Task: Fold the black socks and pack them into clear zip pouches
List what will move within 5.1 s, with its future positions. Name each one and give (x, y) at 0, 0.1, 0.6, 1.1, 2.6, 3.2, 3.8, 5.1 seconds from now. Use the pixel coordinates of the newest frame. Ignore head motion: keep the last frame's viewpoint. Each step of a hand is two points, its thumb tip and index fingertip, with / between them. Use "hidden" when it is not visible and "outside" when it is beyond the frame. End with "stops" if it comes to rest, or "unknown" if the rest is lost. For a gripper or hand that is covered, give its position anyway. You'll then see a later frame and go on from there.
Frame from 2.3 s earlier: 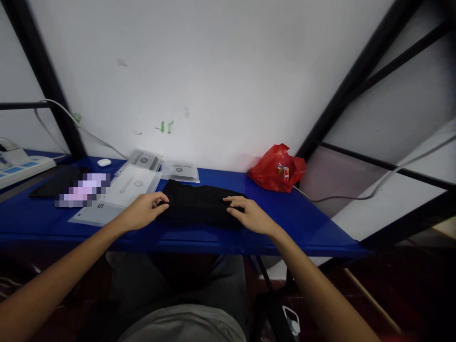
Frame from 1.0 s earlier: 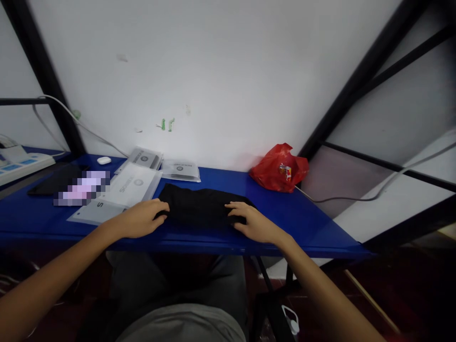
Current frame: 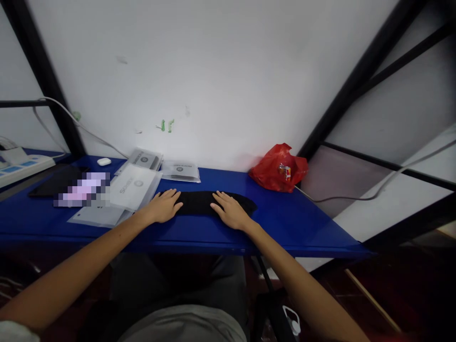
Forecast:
black socks: (199, 203) (200, 203) (205, 211) (194, 204) (189, 201) (195, 200) (192, 205) (196, 207)
left hand: (181, 203)/(180, 193) (180, 204)/(179, 195) (182, 218)/(168, 219) (159, 193)/(157, 190) (176, 197)/(170, 195) (188, 200)/(184, 195) (179, 190)/(184, 183) (190, 207)/(190, 194)
right hand: (210, 205)/(212, 195) (218, 204)/(218, 195) (232, 198)/(233, 190) (236, 192)/(232, 189) (196, 204)/(191, 197) (202, 205)/(197, 203) (225, 203)/(222, 199) (203, 215)/(197, 206)

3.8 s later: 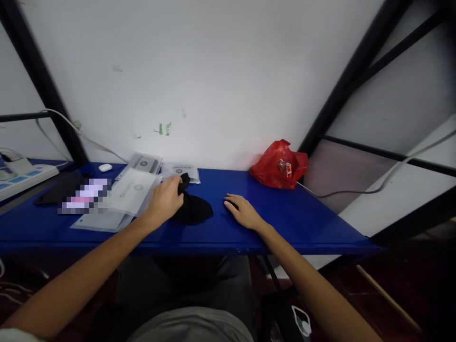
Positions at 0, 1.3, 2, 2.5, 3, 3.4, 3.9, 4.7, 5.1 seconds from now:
black socks: (191, 206) (196, 208) (190, 207) (182, 207) (201, 205) (232, 201) (240, 206) (230, 206) (230, 208)
frosted zip pouch with logo: (133, 191) (133, 191) (133, 191) (117, 190) (136, 195) (178, 190) (186, 197) (179, 195) (178, 196)
left hand: (178, 192)/(182, 185) (190, 208)/(190, 196) (178, 200)/(179, 192) (153, 199)/(152, 200) (161, 211)/(166, 208) (179, 200)/(186, 201) (184, 201)/(187, 203) (171, 203)/(174, 203) (170, 203)/(174, 203)
right hand: (225, 203)/(222, 199) (203, 216)/(197, 207) (202, 209)/(196, 199) (181, 212)/(177, 198) (202, 209)/(198, 198) (221, 206)/(215, 199) (200, 211)/(196, 201) (229, 219)/(234, 206) (235, 223)/(231, 201)

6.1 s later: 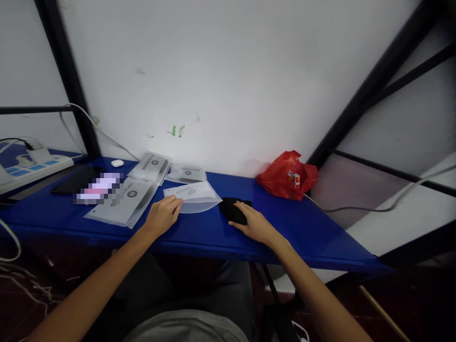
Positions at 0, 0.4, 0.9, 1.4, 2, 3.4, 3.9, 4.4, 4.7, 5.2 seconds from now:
black socks: (233, 211) (232, 209) (231, 211) (209, 217) (210, 215) hidden (197, 211) (197, 208) (194, 212) hidden
frosted zip pouch with logo: (193, 198) (193, 197) (193, 196) (202, 194) (197, 192) (187, 193) (193, 192) (197, 196) (198, 198) (195, 201)
left hand: (180, 203)/(183, 203) (180, 203)/(183, 203) (179, 201)/(182, 203) (184, 200)/(188, 201) (200, 202)/(202, 207) (200, 209)/(206, 211) (187, 206)/(195, 204) (183, 207)/(190, 205) (180, 206)/(189, 201) (180, 219)/(186, 212)
right hand: (231, 222)/(232, 204) (241, 219)/(231, 201) (248, 220)/(232, 204) (225, 222)/(211, 207) (225, 221)/(208, 206) (197, 206)/(188, 199) (198, 204)/(190, 199) (197, 205)/(189, 193) (196, 219)/(188, 204) (203, 225)/(199, 215)

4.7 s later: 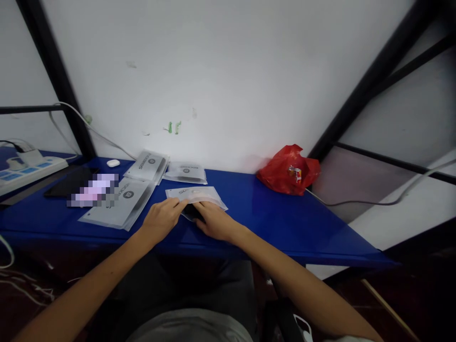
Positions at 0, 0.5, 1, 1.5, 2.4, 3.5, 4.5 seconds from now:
frosted zip pouch with logo: (197, 197) (194, 200) (193, 197) (193, 203) (199, 204) (193, 202) (197, 206)
left hand: (178, 206)/(187, 200) (178, 219)/(185, 211) (171, 216)/(176, 217) (177, 201)/(182, 198) (191, 206)/(196, 208) (184, 205)/(189, 212) (193, 208)/(192, 212)
right hand: (195, 219)/(186, 204) (202, 225)/(198, 215) (203, 221)/(199, 211) (195, 204)/(190, 207) (197, 206)/(192, 207) (203, 214)/(197, 212) (204, 212)/(198, 213)

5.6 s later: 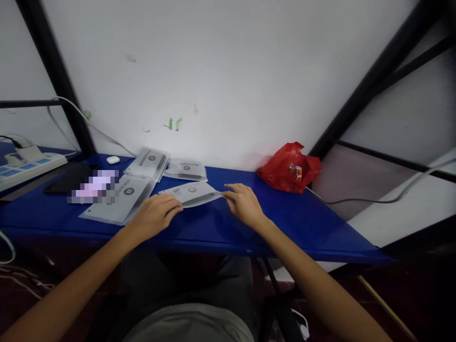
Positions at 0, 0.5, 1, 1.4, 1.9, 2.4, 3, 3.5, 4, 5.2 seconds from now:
frosted zip pouch with logo: (191, 195) (194, 203) (192, 204) (189, 203) (161, 171) (146, 156) (148, 158) (151, 158) (152, 162) (145, 160)
frosted zip pouch with logo: (186, 169) (186, 169) (186, 169) (186, 169) (186, 169) (186, 169) (186, 169) (186, 169) (177, 156) (188, 163)
left hand: (180, 206)/(181, 209) (182, 209)/(183, 201) (166, 202)/(167, 200) (161, 202)/(162, 206) (131, 175)/(134, 179) (124, 161)/(124, 160) (146, 163)/(142, 153) (153, 156)/(155, 149) (163, 156)/(158, 153) (187, 179)/(189, 178)
right hand: (227, 198)/(221, 196) (220, 200)/(220, 197) (219, 196)/(220, 199) (219, 189)/(218, 192) (190, 155)/(188, 157) (165, 144)/(166, 145) (154, 174)/(156, 161) (155, 168)/(155, 156) (184, 169)/(183, 161) (201, 182)/(202, 180)

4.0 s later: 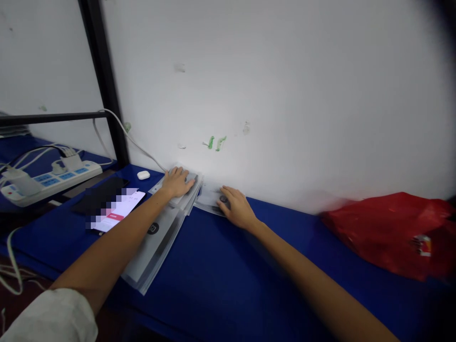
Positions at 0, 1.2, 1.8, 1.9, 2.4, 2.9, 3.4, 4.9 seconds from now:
frosted zip pouch with logo: (218, 199) (236, 216) (251, 228) (257, 233) outside outside outside outside
left hand: (194, 180)/(189, 173) (222, 218)/(223, 215) (235, 230)/(232, 226) (238, 236)/(234, 230) (258, 315)/(251, 304) (253, 333)/(249, 333) (251, 305)/(250, 304) (213, 259)/(209, 262)
right hand: (219, 202)/(218, 190) (239, 224)/(241, 221) (253, 236)/(252, 237) (257, 242)/(254, 242) (287, 324)/(286, 322) outside (288, 326)/(278, 322) (326, 303)/(312, 298)

